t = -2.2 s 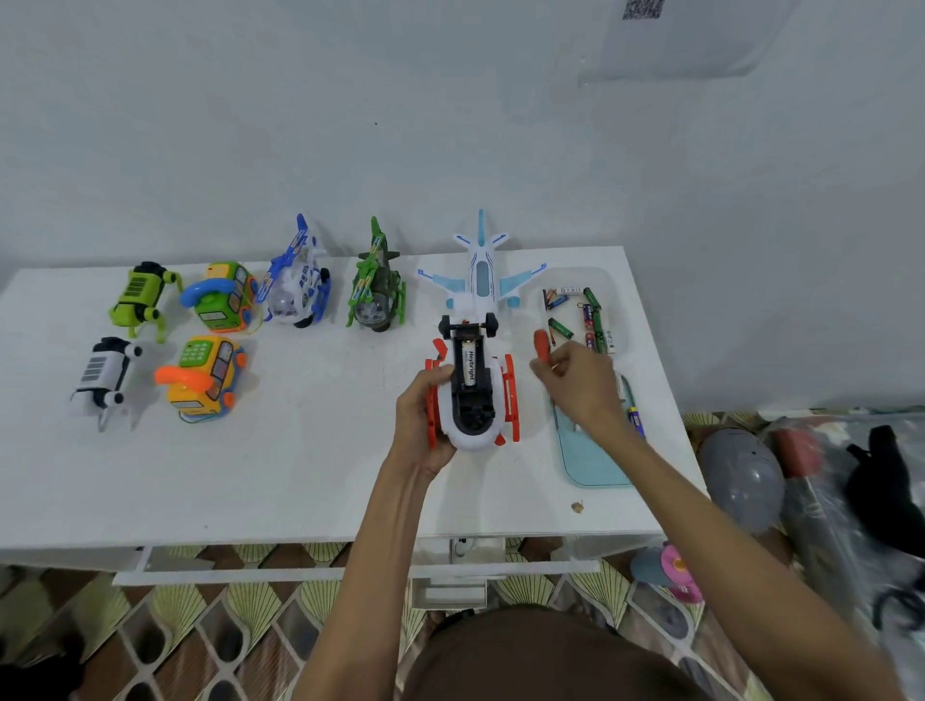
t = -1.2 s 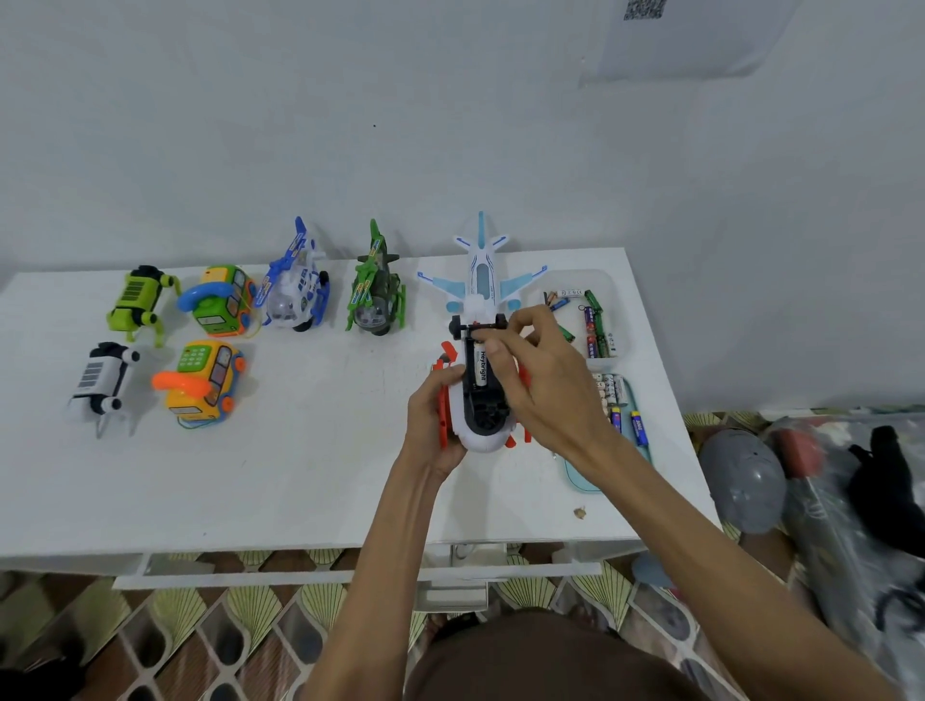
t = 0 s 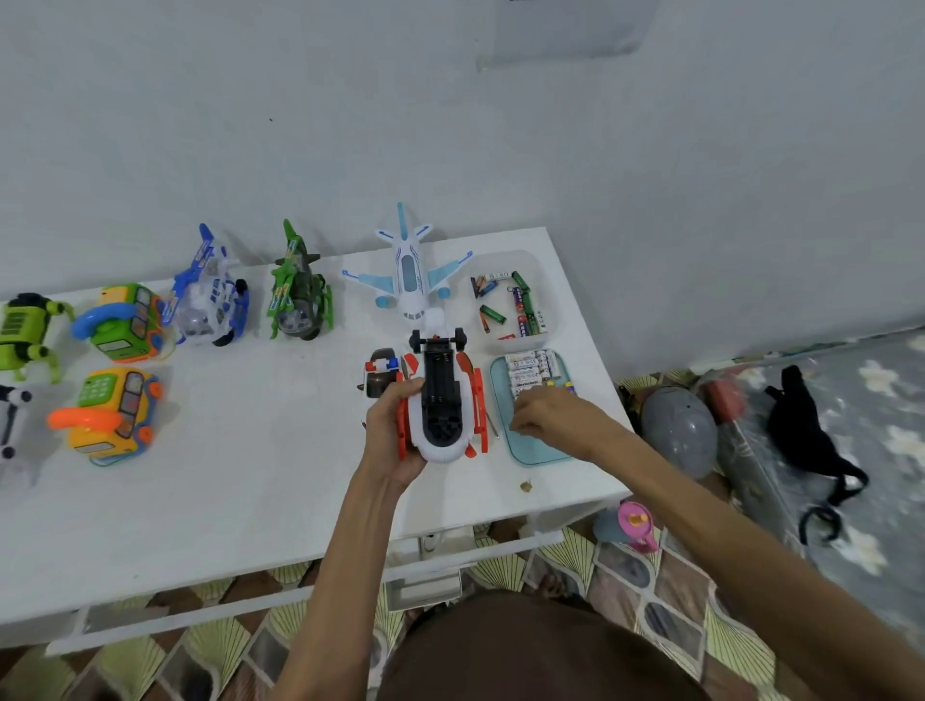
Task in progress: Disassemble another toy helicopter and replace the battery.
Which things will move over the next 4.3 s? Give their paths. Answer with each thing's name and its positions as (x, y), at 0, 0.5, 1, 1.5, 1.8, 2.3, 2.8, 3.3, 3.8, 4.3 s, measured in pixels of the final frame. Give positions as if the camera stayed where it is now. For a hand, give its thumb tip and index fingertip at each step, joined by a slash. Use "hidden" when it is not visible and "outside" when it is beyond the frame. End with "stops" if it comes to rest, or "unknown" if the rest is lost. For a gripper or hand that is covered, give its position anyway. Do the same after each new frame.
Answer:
red and white toy helicopter: (441, 405) (441, 410) (446, 408) (449, 370) (444, 362) (437, 349) (440, 361) stops
white AA battery: (531, 367) (535, 392) (538, 415) stops
green AA battery: (493, 314) (493, 314) (493, 314) (493, 314) (488, 307) (471, 250) (433, 315) (434, 326) (433, 334) (431, 337)
left hand: (427, 388)/(445, 377) (431, 396)/(446, 383) (437, 392)/(450, 382) (438, 356)/(450, 346) (428, 353)/(437, 353) (420, 334)/(436, 329) (424, 339)/(441, 334) (421, 339)/(441, 331) (427, 338)/(444, 332) (419, 344)/(438, 337)
right hand: (521, 429)/(512, 424) (536, 426)/(527, 404) (541, 407)/(539, 405) (517, 309)/(510, 301) (492, 310)/(482, 297) (474, 249)/(477, 230) (430, 321)/(434, 306) (438, 310)/(443, 303) (435, 326)/(451, 331) (530, 290)/(520, 292)

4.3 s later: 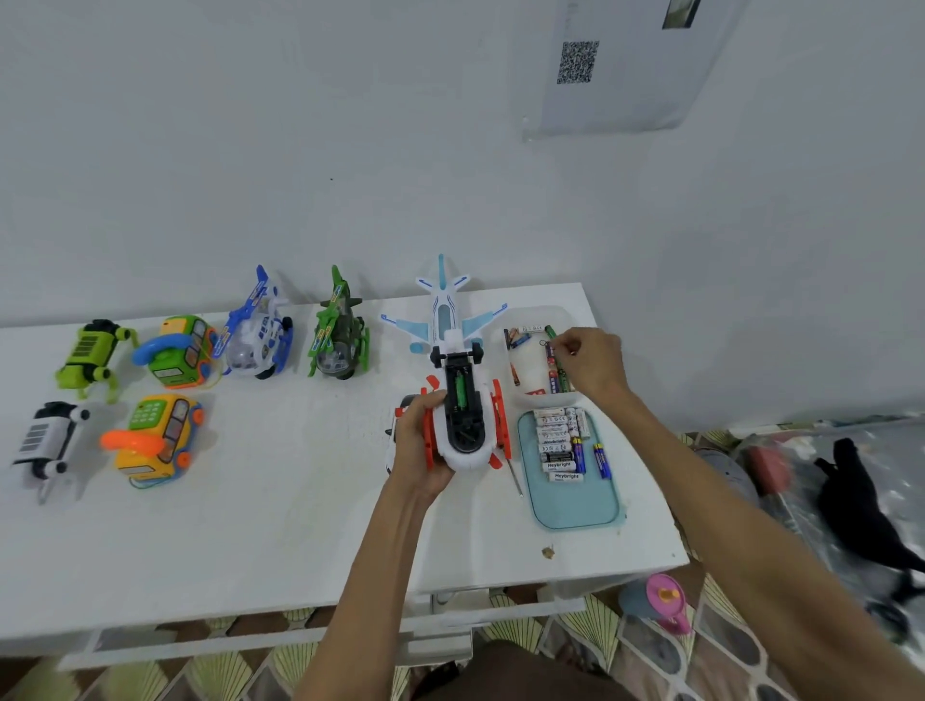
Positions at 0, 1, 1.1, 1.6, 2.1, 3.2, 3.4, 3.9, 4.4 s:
red and white toy helicopter: (464, 413) (468, 407) (468, 405) (475, 407) (478, 416) (486, 421) (486, 423) (482, 419) (477, 411)
green AA battery: (461, 392) (464, 381) (465, 379) (470, 384) hidden hidden hidden hidden (479, 385)
dark AA battery with red mark: hidden (529, 334) (526, 328) (508, 371) (473, 391) (481, 393) (480, 397) (474, 392) (471, 386)
left hand: (450, 397)/(469, 391) (454, 390)/(469, 386) (456, 387)/(470, 384) (458, 391)/(482, 383) (460, 398)/(483, 394) (473, 400)/(491, 394) (473, 402)/(492, 397) (466, 399)/(485, 393) (464, 394)/(483, 389)
right hand: (562, 347)/(552, 348) (531, 327)/(525, 317) (528, 332)/(519, 316) (520, 358)/(501, 353) (474, 374)/(486, 372) (483, 374)/(490, 366) (478, 382)/(482, 370) (494, 381)/(499, 377) (573, 361)/(567, 359)

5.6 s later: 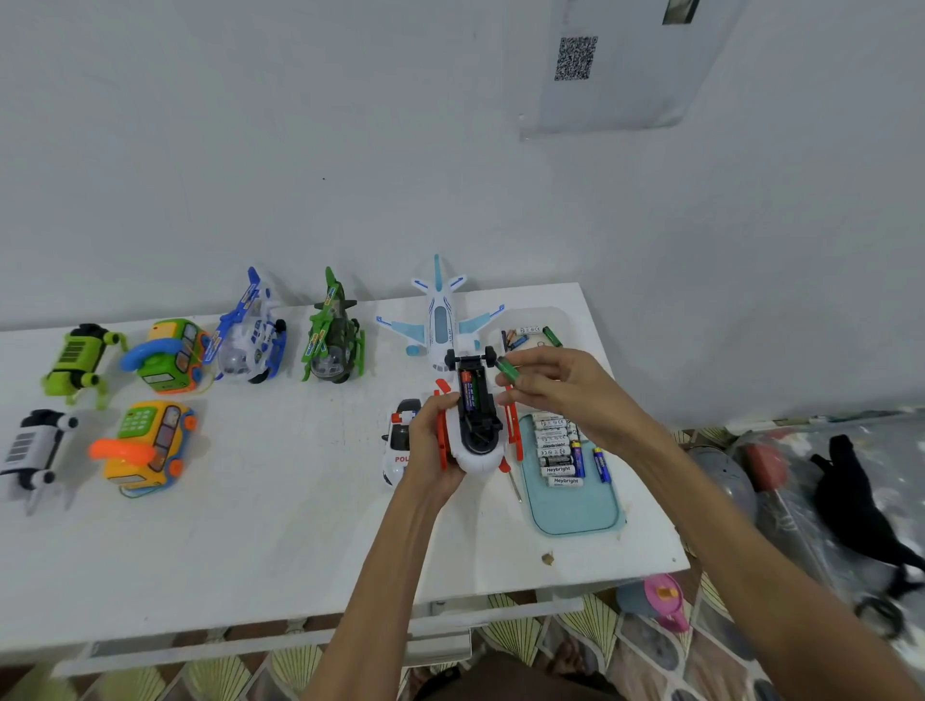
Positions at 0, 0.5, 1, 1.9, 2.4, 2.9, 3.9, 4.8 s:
red and white toy helicopter: (477, 416) (476, 418) (477, 426) (454, 435) (412, 419) (432, 421) (458, 394) (475, 378)
dark AA battery with red mark: (470, 390) (468, 388) (470, 392) (443, 418) (401, 393) hidden hidden hidden
green AA battery: (509, 371) (478, 397) (481, 391) (454, 419) (413, 387) hidden hidden hidden
left hand: (460, 399)/(483, 394) (458, 401)/(481, 397) (459, 407)/(480, 404) (441, 401)/(460, 405) (399, 381)/(432, 386) (420, 389)/(449, 385) (445, 372)/(472, 380) (457, 350)/(470, 372)
right hand: (519, 381)/(506, 365) (468, 403)/(484, 395) (464, 406)/(505, 402) (446, 393)/(460, 376) (414, 428)/(417, 404) (426, 368)/(429, 368) (462, 369)/(484, 357) (472, 334)/(463, 358)

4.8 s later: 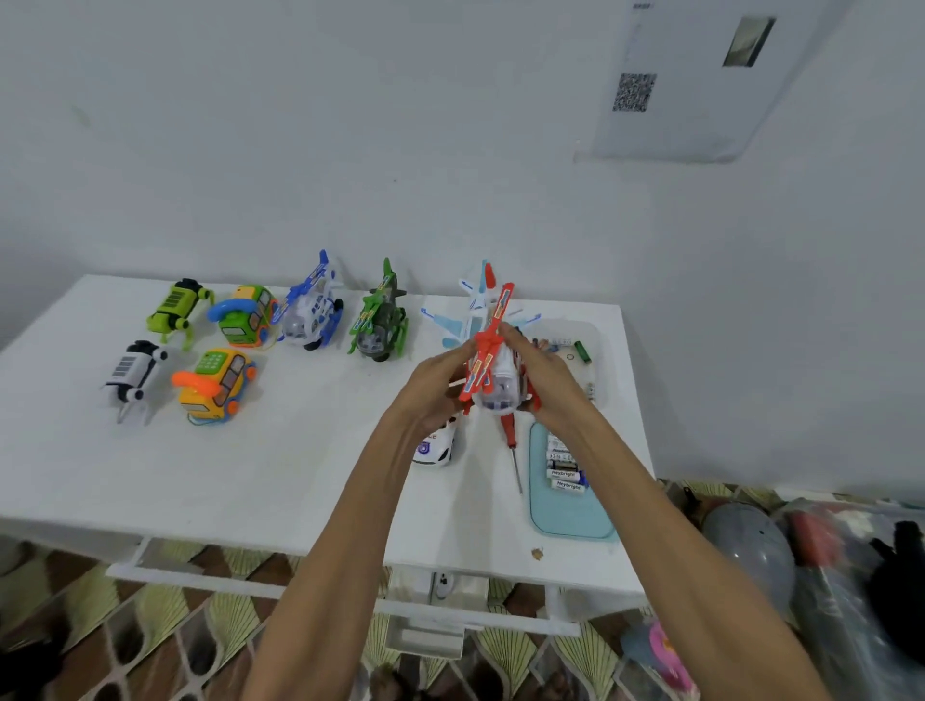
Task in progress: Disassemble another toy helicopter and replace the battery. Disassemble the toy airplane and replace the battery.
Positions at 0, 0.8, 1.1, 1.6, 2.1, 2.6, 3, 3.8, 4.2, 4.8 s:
red and white toy helicopter: (494, 369) (307, 418) stops
blue and white toy helicopter: (309, 311) (309, 311) (309, 311) (310, 310) (300, 286) (376, 252) (460, 349) (401, 344) (405, 340) (409, 346)
red-handled screwdriver: (512, 441) (512, 441) (512, 441) (512, 441) (512, 441) (512, 441) (512, 441) (485, 283) (438, 276) (442, 284)
left hand: (481, 339)/(491, 362) (296, 395)/(305, 389) (272, 377)/(279, 372) (277, 267)/(293, 286) (293, 244)/(295, 269) (357, 248)/(377, 244) (437, 324)/(468, 330) (357, 331)/(388, 328) (361, 325)/(390, 324) (359, 331)/(394, 331)
right hand: (496, 326)/(487, 349) (302, 378)/(314, 398) (327, 356)/(333, 366) (303, 279)/(313, 302) (288, 263)/(296, 280) (381, 214)/(402, 221) (475, 322)/(483, 306) (502, 276)/(509, 265) (467, 273)/(472, 261) (468, 274)/(480, 262)

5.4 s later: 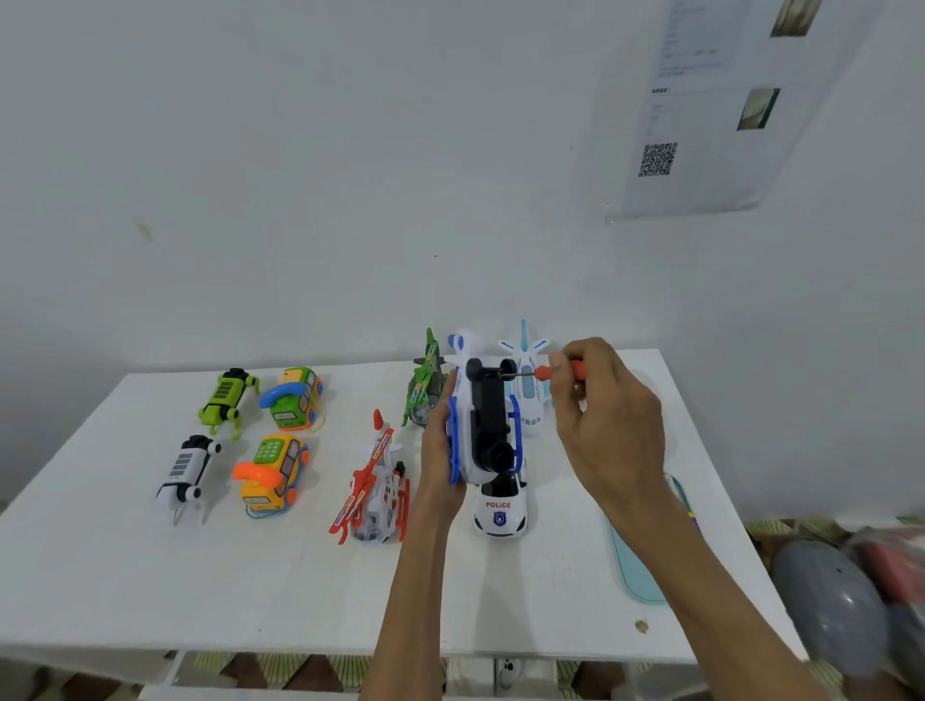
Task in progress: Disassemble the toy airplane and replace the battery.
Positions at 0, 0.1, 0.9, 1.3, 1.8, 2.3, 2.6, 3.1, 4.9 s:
blue and white toy helicopter: (484, 419) (491, 423) (485, 419) (491, 417) (498, 419) (493, 418) (497, 419) (506, 424) (498, 422)
red-handled screwdriver: (548, 373) (557, 372) (554, 370) (554, 368) (563, 360) (552, 368) (553, 369) (562, 336) (554, 342)
left hand: (450, 398)/(473, 389) (469, 394)/(467, 388) (451, 400)/(483, 398) (454, 403)/(494, 403) (462, 401)/(505, 401) (460, 400)/(494, 404) (461, 402)/(508, 404) (480, 403)/(521, 412) (466, 398)/(509, 397)
right hand: (564, 355)/(567, 361) (576, 348)/(584, 364) (559, 363)/(571, 360) (570, 362)/(580, 359) (579, 349)/(590, 350) (564, 361)/(573, 358) (563, 361)/(574, 361) (565, 317)/(577, 305) (574, 313)/(591, 311)

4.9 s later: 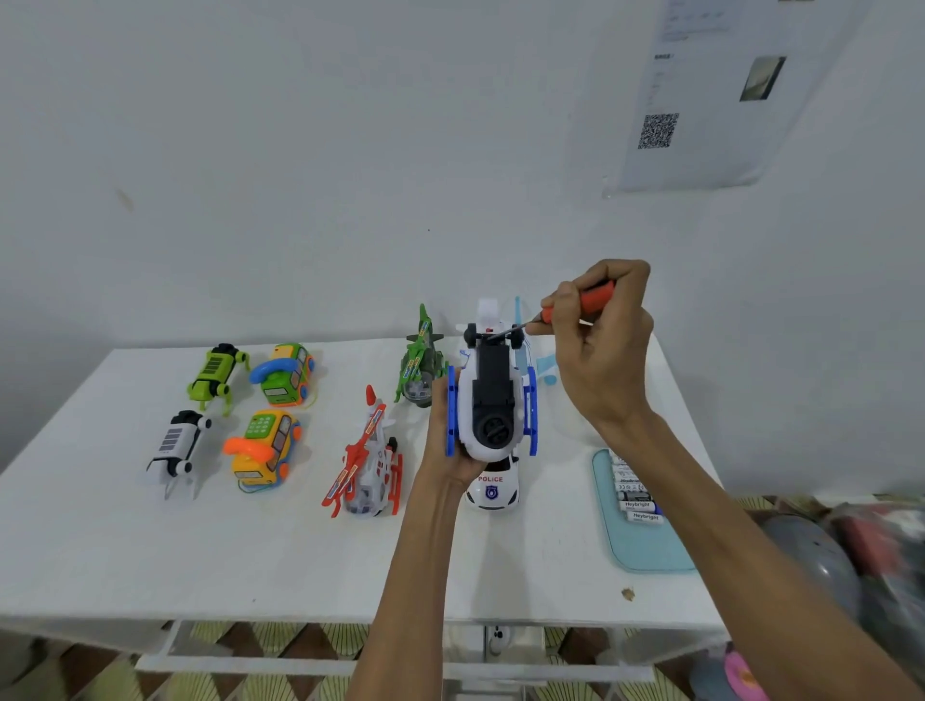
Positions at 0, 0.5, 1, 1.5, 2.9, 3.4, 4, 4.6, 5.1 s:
blue and white toy helicopter: (491, 396) (496, 397) (501, 419) (499, 412) (479, 397) (481, 396) (476, 406) (492, 409) (492, 418)
red-handled screwdriver: (549, 314) (554, 328) (548, 308) (548, 300) (537, 367) (528, 399) (533, 420) (536, 366) (536, 355)
left hand: (459, 372)/(502, 372) (483, 365)/(520, 376) (480, 392)/(512, 396) (491, 392)/(519, 390) (454, 379)/(495, 375) (441, 379)/(497, 376) (444, 396)/(497, 395) (451, 392)/(501, 388) (454, 399)/(502, 396)
right hand: (570, 283)/(588, 281) (559, 305)/(571, 305) (556, 269)/(561, 257) (554, 270)/(559, 262) (535, 345)/(545, 343) (533, 385)/(545, 383) (545, 411)/(557, 414) (549, 353)/(561, 351) (544, 334)/(556, 332)

